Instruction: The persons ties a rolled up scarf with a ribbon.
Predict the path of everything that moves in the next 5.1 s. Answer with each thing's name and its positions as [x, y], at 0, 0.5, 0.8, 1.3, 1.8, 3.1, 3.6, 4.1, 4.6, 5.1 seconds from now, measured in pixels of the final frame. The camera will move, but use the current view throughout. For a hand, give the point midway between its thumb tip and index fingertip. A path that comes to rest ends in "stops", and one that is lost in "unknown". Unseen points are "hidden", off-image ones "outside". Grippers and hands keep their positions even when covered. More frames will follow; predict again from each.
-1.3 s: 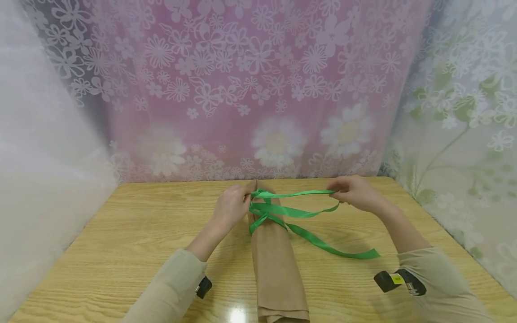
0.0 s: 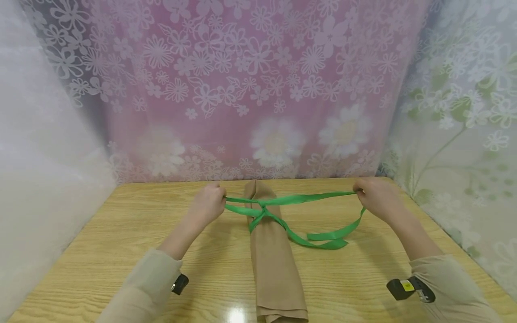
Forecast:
green satin ribbon: [265, 207] [263, 210] [263, 214] [263, 215] [264, 216] [263, 217] [263, 217] [265, 215] [265, 221] [266, 222]
left hand: [230, 199] [221, 205] [217, 209] [214, 215] [206, 214] [162, 204] [144, 202] [145, 210] [147, 217] [146, 218]
right hand: [359, 191] [366, 196] [368, 199] [374, 205] [376, 203] [391, 199] [397, 200] [400, 208] [404, 221] [407, 221]

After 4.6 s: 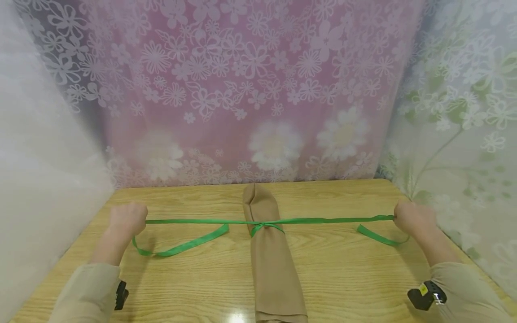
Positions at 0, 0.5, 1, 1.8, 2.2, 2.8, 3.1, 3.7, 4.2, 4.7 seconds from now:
left hand: [145, 221] [144, 223] [142, 222] [153, 223] [173, 223] [248, 222] [254, 228] [249, 230] [250, 228] [246, 230]
right hand: [403, 223] [405, 223] [405, 223] [393, 221] [376, 213] [312, 216] [293, 226] stops

